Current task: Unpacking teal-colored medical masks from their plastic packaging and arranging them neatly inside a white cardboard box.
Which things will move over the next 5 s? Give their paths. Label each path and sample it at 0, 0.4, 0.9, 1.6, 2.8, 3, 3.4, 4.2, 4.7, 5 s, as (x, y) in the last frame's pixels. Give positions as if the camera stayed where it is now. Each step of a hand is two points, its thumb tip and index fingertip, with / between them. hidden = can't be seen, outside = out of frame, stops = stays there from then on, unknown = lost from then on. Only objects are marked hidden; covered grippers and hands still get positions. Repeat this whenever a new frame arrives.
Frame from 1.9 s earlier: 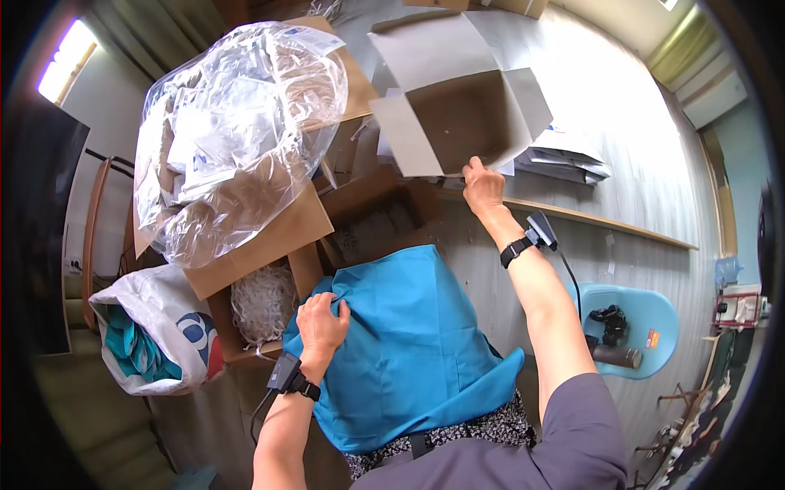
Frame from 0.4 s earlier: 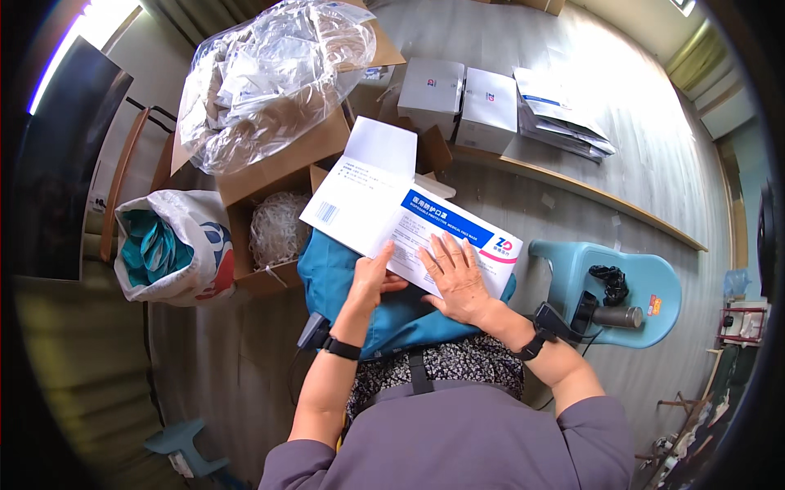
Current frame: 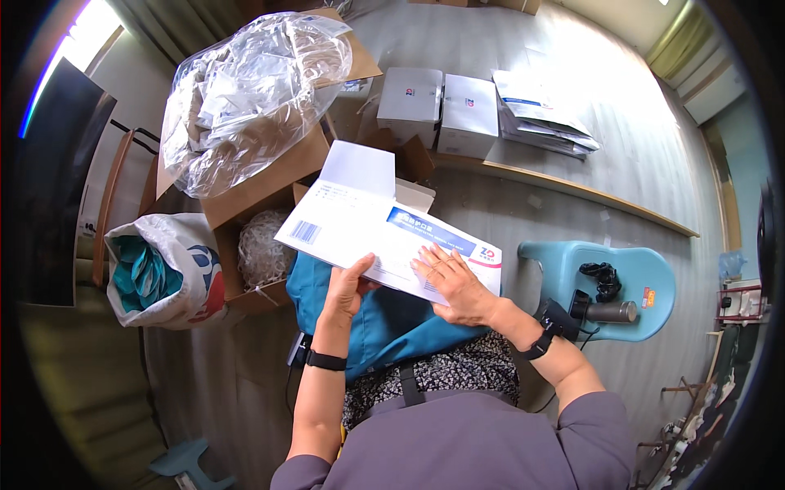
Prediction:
empty white mask carton: (386, 233) (421, 225) (568, 75) (563, 90) stops
white carton full of masks: (469, 114) (469, 114) (469, 114) (469, 114) (413, 106) (431, 96) (415, 213) (404, 311) (419, 307) (416, 310)
left hand: (371, 253)/(370, 251) (430, 253)/(432, 255) (335, 251)/(320, 232) (327, 252)/(321, 238) (332, 246)/(325, 235) (340, 244)/(331, 233) (349, 230)/(330, 198) (278, 246)/(335, 274) (297, 238)/(343, 274) (290, 241)/(344, 272)
right hand: (435, 305)/(418, 260) (471, 270)/(453, 248) (615, 122)/(604, 96) (447, 136)/(449, 126) (429, 84)/(429, 78) (445, 64)/(446, 56) (453, 230)/(446, 221) (382, 377)/(331, 348) (424, 375)/(378, 350) (440, 393)/(395, 366)

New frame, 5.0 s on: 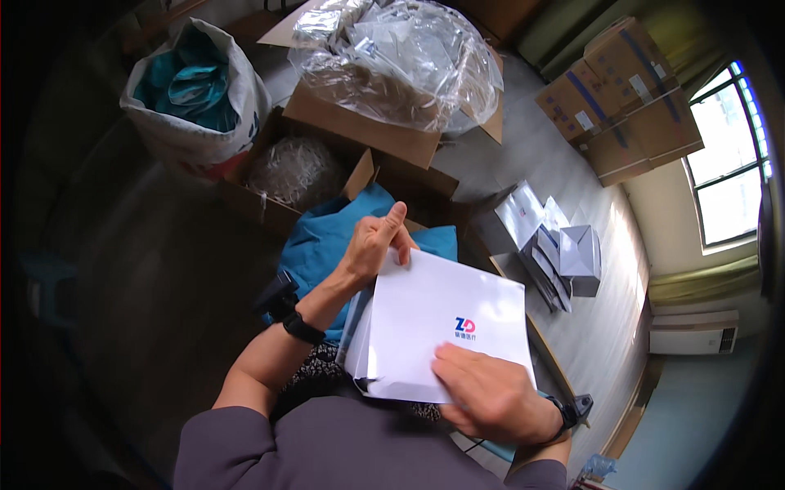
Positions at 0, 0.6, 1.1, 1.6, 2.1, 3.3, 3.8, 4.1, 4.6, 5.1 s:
white carton full of masks: (442, 328) (443, 278) (432, 300) (414, 284) (421, 282) (418, 285) (409, 292) (409, 296) (418, 292) (418, 292)
bunch of plastic mask packets: hidden hidden hidden (515, 301) (515, 301) (515, 301) (515, 301) (515, 301) (450, 298) (469, 336)
left hand: (399, 204)/(404, 259) (398, 210)/(384, 237) (426, 259)/(422, 253) (428, 220)/(416, 210) (396, 309)/(403, 229) (346, 255)/(324, 270) (342, 254)/(321, 269) (337, 253)/(314, 263) (412, 296)/(425, 272) (408, 315)/(418, 309)
right hand: (450, 399)/(446, 360) (513, 262)/(526, 249) (480, 278)/(475, 275) (468, 259)/(492, 238) (433, 300)/(491, 262) (483, 312)/(482, 330) (477, 324)/(474, 342) (477, 335)/(480, 353) (436, 248)/(441, 236) (404, 257)/(418, 230)

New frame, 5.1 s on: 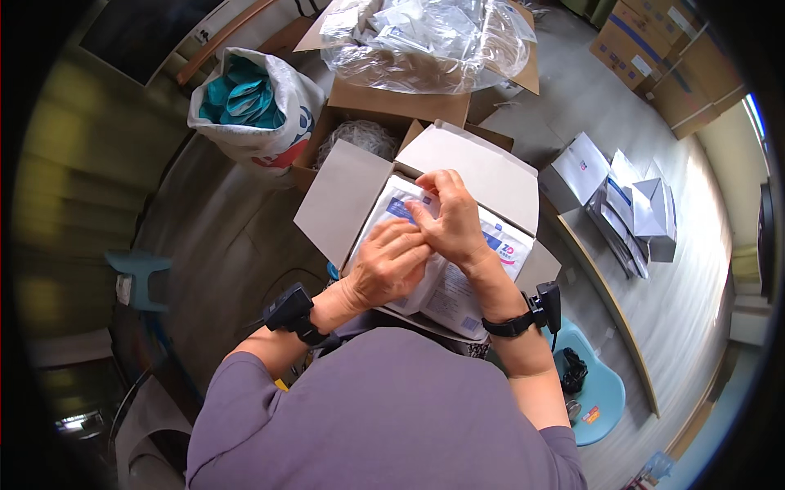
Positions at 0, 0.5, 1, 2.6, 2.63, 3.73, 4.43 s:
bunch of plastic mask packets: (405, 247) (386, 251) (376, 246) (353, 256) (354, 256) (353, 266) (350, 267)
left hand: (420, 253)/(424, 246) (407, 203)/(397, 199) (424, 218)/(415, 221) (423, 200)/(410, 208) (423, 203)/(409, 211) (385, 198)/(370, 210) (412, 201)/(402, 210)
right hand: (415, 202)/(425, 178) (419, 196)/(426, 189) (425, 191)/(434, 202) (424, 180)/(436, 185) (424, 181)/(436, 186) (412, 185)/(424, 170) (411, 182)/(423, 197)

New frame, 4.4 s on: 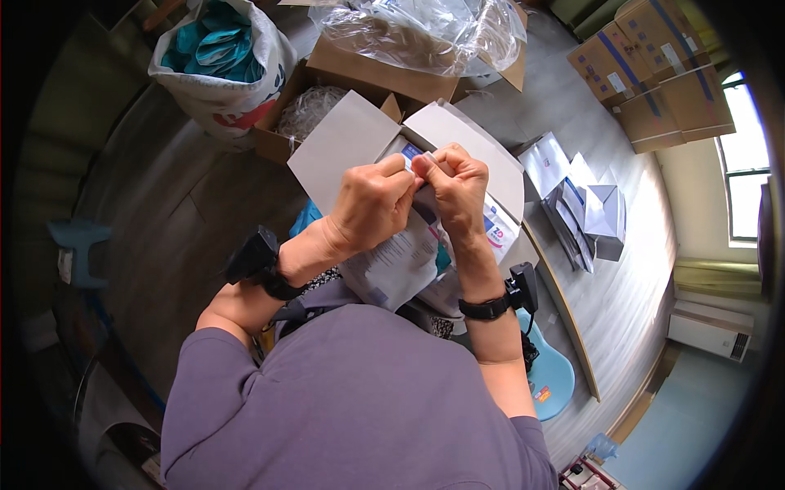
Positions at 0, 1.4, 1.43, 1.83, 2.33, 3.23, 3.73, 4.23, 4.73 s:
bunch of plastic mask packets: (399, 255) (401, 254) (401, 254) (399, 267) (405, 283) (398, 175) (395, 171) (404, 196) (529, 203)
left hand: (417, 181)/(405, 189) (396, 161)/(385, 160) (397, 163)/(387, 160) (429, 190)/(415, 183) (449, 208)/(432, 210) (390, 129)/(390, 141) (368, 124)/(368, 139) (386, 140)/(407, 154) (413, 148)/(411, 131)
right hand: (415, 160)/(424, 178) (411, 165)/(421, 159) (415, 169)/(425, 163) (436, 172)/(442, 166) (442, 146)/(456, 162) (569, 182)/(579, 172) (385, 225)/(382, 203) (410, 248)/(432, 215) (577, 225)/(583, 208)

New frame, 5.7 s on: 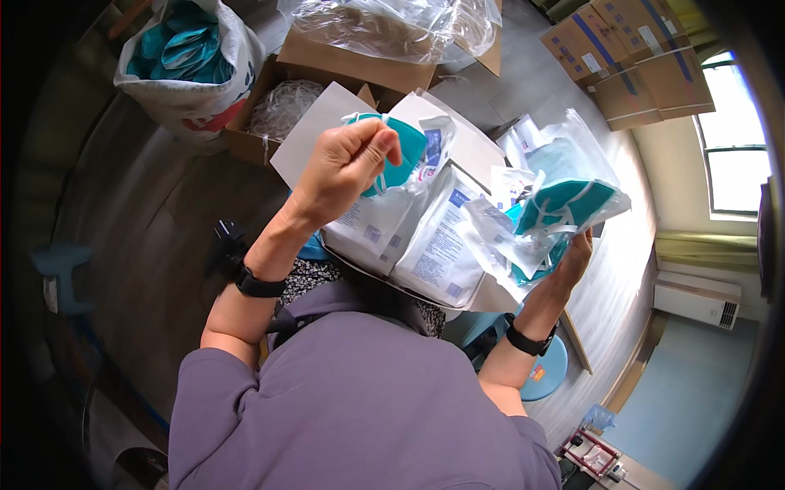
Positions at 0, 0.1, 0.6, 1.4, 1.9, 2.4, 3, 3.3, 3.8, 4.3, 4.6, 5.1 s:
bunch of plastic mask packets: (546, 214) (531, 215) (572, 226) (620, 267) (524, 252) (490, 222) (488, 235) (478, 237) (515, 294) (545, 302) (569, 234) (510, 0)
single plastic mask wrapper: (374, 208) (374, 208) (374, 208) (374, 208) (374, 208) (374, 208) (344, 200) (342, 217) (361, 138) (633, 150) (655, 88) hidden
teal folded mask: hidden hidden hidden hidden (374, 187) (370, 180) (364, 171) (361, 167) (353, 114) (321, 103) (406, 187) (399, 186)
bunch of teal masks: (558, 214) (541, 215) (552, 243) (493, 238) (468, 257) (454, 254) (437, 244) stops
left hand: (400, 142)/(400, 160) (433, 172)/(436, 161) (398, 154)/(421, 156) (475, 192)/(478, 205) (464, 227)/(468, 205) (411, 277)/(460, 257) (372, 168)/(391, 145) (351, 168)/(344, 149) (332, 102)/(310, 107) (260, 58)/(266, 54) (416, 188)/(431, 153) (398, 215)/(411, 165)
right hand: (575, 218)/(573, 205) (568, 213)/(564, 202) (594, 233)/(579, 217) (608, 260)/(605, 258) (539, 238)/(529, 233) (498, 217)/(477, 213) (498, 228)/(479, 224) (491, 227)/(477, 219) (520, 243)/(473, 189) (558, 264)/(539, 232) (595, 215)/(579, 193) (506, 23)/(499, 20)

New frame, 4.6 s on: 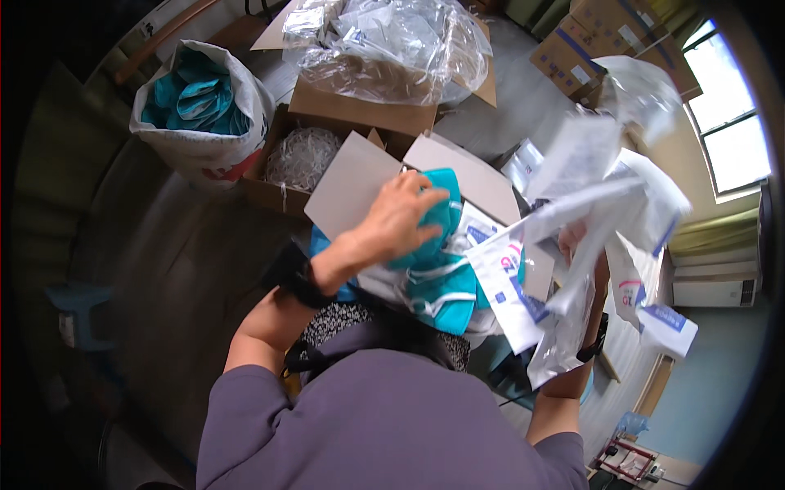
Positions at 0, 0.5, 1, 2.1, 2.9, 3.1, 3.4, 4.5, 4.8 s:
bunch of plastic mask packets: (577, 251) (498, 33) hidden hidden hidden hidden hidden hidden hidden
teal folded mask: (423, 227) (417, 226) (404, 209) (468, 237) (498, 216) (481, 221) (491, 221) (504, 239) (500, 251)
left hand: (433, 227)/(443, 193) (418, 253)/(426, 206) (408, 248)/(413, 197) (448, 217)/(440, 206) (401, 181)/(416, 211) (443, 208)/(456, 235) (452, 228)/(448, 260) (467, 283)/(452, 311) (450, 256)/(454, 276)
right hand: (598, 230)/(581, 211) (497, 57)/(490, 54) (472, 76)/(466, 84) (492, 226)/(492, 224) (512, 199)/(517, 193) (499, 215)/(510, 181) (459, 239)/(454, 233) (591, 222)/(589, 230) (544, 225)/(538, 228)

